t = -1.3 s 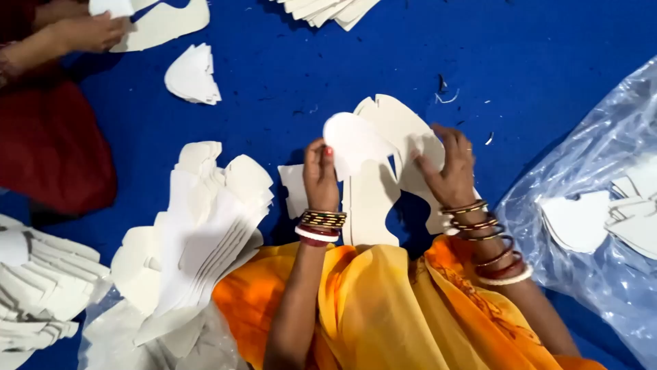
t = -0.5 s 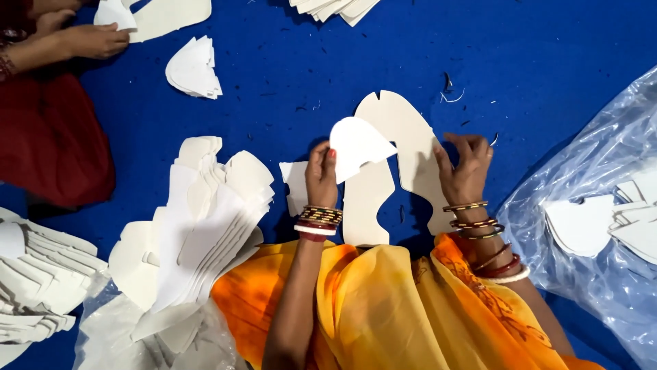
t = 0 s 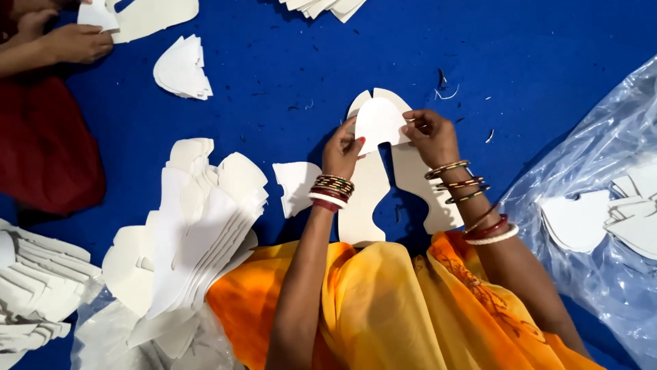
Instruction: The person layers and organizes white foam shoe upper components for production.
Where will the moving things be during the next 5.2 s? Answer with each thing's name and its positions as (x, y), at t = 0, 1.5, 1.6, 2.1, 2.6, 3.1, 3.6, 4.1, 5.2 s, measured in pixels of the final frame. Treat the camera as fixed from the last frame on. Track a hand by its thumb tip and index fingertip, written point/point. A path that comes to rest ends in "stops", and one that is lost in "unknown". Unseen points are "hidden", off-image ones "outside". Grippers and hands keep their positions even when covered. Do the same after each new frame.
white foam toe piece: (379, 122) (384, 121) (384, 120) (364, 135) (364, 135) (364, 135) hidden hidden hidden
cream U-shaped shoe upper: hidden hidden hidden hidden (198, 217) (270, 219) (400, 144) (402, 158) (407, 158)
stack of white foam toe pieces: (575, 220) (575, 220) (575, 220) (575, 220) (575, 220) (575, 220) (575, 220) (575, 220) (625, 247)
left hand: (364, 141)/(358, 117) (373, 138)/(359, 123) (373, 138)/(348, 123) (372, 211)/(366, 175) (209, 229)/(200, 216) (315, 239)/(312, 234) (350, 176)/(334, 155) (365, 208)/(346, 175) (353, 201)/(351, 185)
right hand: (404, 127)/(405, 118) (403, 128)/(408, 117) (405, 131)/(412, 115) (358, 143)/(365, 102) (361, 140)/(370, 100) (319, 236)/(304, 199) (457, 169)/(463, 157) (458, 187)/(466, 171) (593, 250)/(638, 243)

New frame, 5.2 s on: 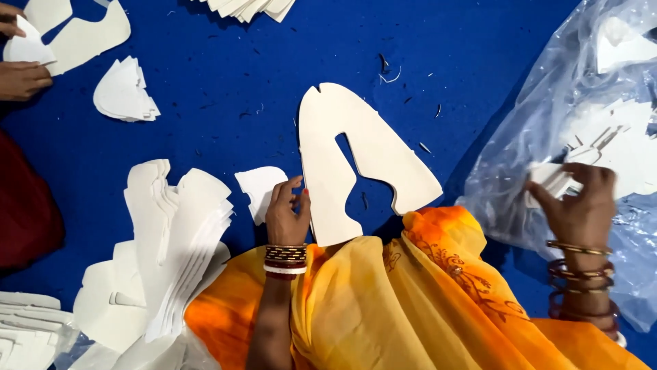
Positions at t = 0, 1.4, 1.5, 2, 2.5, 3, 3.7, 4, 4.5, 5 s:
stack of white foam toe pieces: (551, 182) (533, 136) (504, 129) (445, 136) (598, 107) (518, 157) stops
small bunch of white foam toe pieces: hidden hidden hidden (389, 166) (337, 144) (387, 156) (495, 197) (475, 199) stops
white foam toe piece: hidden hidden hidden hidden hidden hidden hidden (360, 129) (325, 120) (323, 117)
left hand: (304, 194)/(299, 178) (516, 218)/(496, 141) (515, 212)/(493, 131) (416, 182)/(419, 131) (323, 137)/(313, 108) (356, 144)/(356, 121) (497, 186)/(468, 144) (339, 135)/(346, 128) (316, 139)/(308, 126) (319, 137)/(306, 127)
right hand: (528, 191)/(562, 176) (533, 146)/(545, 129) (511, 151)/(523, 132) (469, 156)/(469, 140) (538, 178)/(556, 163) (406, 191)/(425, 137) unknown

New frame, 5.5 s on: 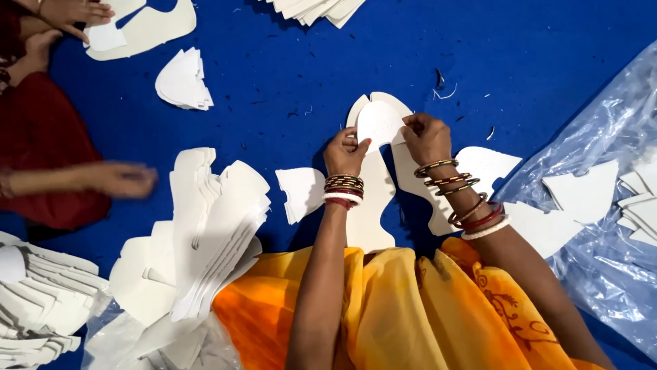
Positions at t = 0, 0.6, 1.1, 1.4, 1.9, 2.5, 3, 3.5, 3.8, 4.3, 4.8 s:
white foam toe piece: (380, 122) (378, 124) (359, 135) (359, 135) (359, 135) (359, 135) hidden hidden hidden hidden hidden
white foam toe piece: (487, 166) (487, 166) (487, 166) (487, 166) (487, 166) (487, 166) (487, 166) (487, 166) (487, 166) (489, 169) (532, 154)
cream U-shaped shoe upper: hidden hidden hidden (187, 255) hidden (409, 184) (416, 177) (408, 179) (416, 182) (401, 174) (401, 174)
left hand: (370, 141)/(358, 130) (370, 144)/(348, 135) (265, 195)/(252, 184) (241, 230)/(223, 211) (289, 228)/(288, 215) (372, 167)/(358, 143) (352, 174)/(376, 157) (354, 183)/(344, 156) (356, 186)/(352, 164) (372, 192)/(367, 173) (377, 179)/(347, 163)
right hand: (403, 128)/(407, 121) (388, 137)/(395, 105) (358, 151)/(348, 122) (360, 151)/(359, 112) (312, 238)/(287, 207) (454, 177)/(464, 149) (471, 204)/(468, 165) (440, 196)/(454, 169) (465, 185)/(475, 178) (483, 191)/(490, 181) (564, 173)/(560, 173)

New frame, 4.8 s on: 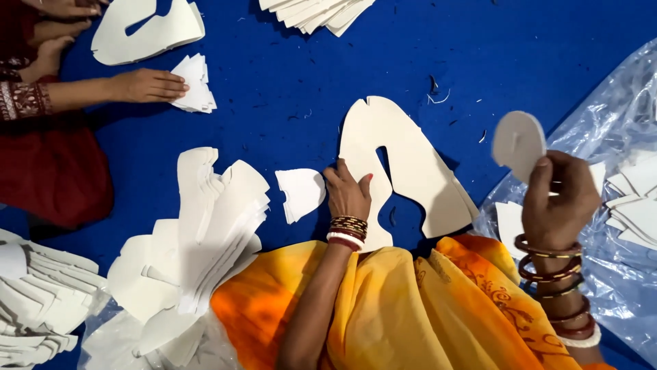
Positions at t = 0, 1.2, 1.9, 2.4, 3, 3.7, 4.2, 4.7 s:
white foam toe piece: (518, 144) (402, 176) (388, 178) (421, 140) (372, 115) (373, 118) (374, 119) (377, 121)
left hand: (370, 175)/(340, 159) (372, 169)/(387, 165) (365, 175)/(374, 156) (315, 157)/(310, 143) (363, 135)/(361, 131) (366, 135)/(352, 122) (365, 137)/(347, 118) (363, 138)/(358, 105)
right hand: (548, 161)/(545, 162) (421, 160)/(416, 154) (407, 161)/(400, 155) (436, 143)/(432, 129) (389, 125)/(394, 105) (390, 123)/(397, 111) (389, 127)/(397, 112) (389, 132)/(399, 105)

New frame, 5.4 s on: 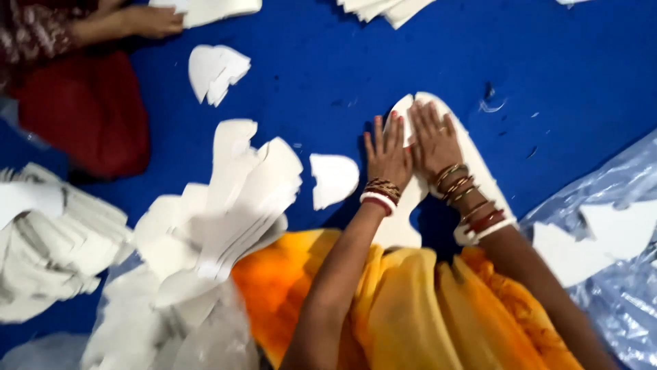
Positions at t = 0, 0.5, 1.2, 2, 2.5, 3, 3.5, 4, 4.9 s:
stack of white foam toe pieces: (621, 228) (621, 228) (621, 228) (621, 228) (621, 228) (624, 232) (639, 236) (609, 213) (609, 213)
small bunch of white foam toe pieces: (570, 252) (570, 252) (570, 252) (570, 252) (570, 252) (570, 252) (570, 252) (570, 271) (579, 256)
cream U-shaped shoe upper: hidden (193, 235) hidden (514, 191) (619, 210) (619, 210) (619, 210) (462, 161) (434, 149)
left hand: (405, 147)/(399, 116) (264, 207)/(237, 184) (367, 175)/(374, 182) (395, 182)/(392, 161) (383, 230)/(359, 182) (422, 207)/(403, 169) (429, 206)/(409, 165) (434, 212)/(433, 186) (341, 190)/(339, 178)
right hand: (408, 140)/(411, 108) (403, 136)/(411, 108) (553, 124)/(472, 129) (546, 208)/(545, 188) outside (614, 230)/(631, 221) (594, 249)/(628, 237) (593, 280)/(596, 273) (396, 211)/(394, 190)

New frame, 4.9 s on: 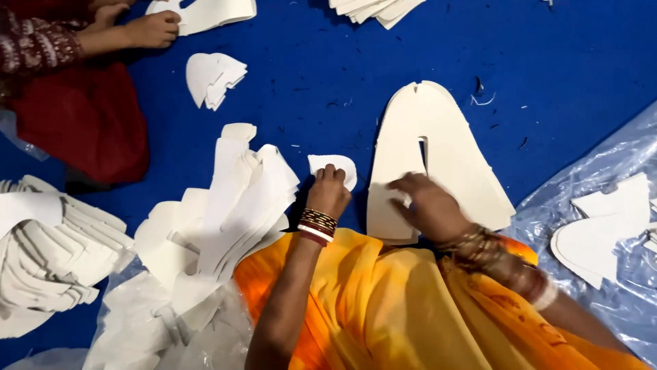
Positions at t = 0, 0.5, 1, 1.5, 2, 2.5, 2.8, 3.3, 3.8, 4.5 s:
cream U-shaped shoe upper: (436, 149) (436, 149) (436, 149) (436, 149) (436, 149) (434, 137) (438, 134) (439, 135) (438, 136) (435, 153)
white foam toe piece: (334, 169) (334, 171) (334, 171) (305, 143) (342, 126) (376, 131) (376, 131) (384, 134) (394, 133) (419, 111)
left hand: (341, 189)/(339, 177) (344, 194)/(334, 174) (343, 193)/(336, 176) (305, 162)/(297, 159) (318, 145)/(314, 136) (355, 147)/(349, 138) (356, 146)/(350, 138) (363, 148)/(358, 140) (374, 144)/(368, 135) (402, 127)/(396, 110)
right hand: (398, 206)/(395, 186) (367, 201)/(354, 192) (362, 207)/(354, 188) (355, 215)/(343, 187) (352, 199)/(355, 191) (423, 176)/(455, 124) (438, 149)/(471, 118) (461, 120)/(470, 117) (464, 119)/(471, 117) (437, 119)/(446, 111)

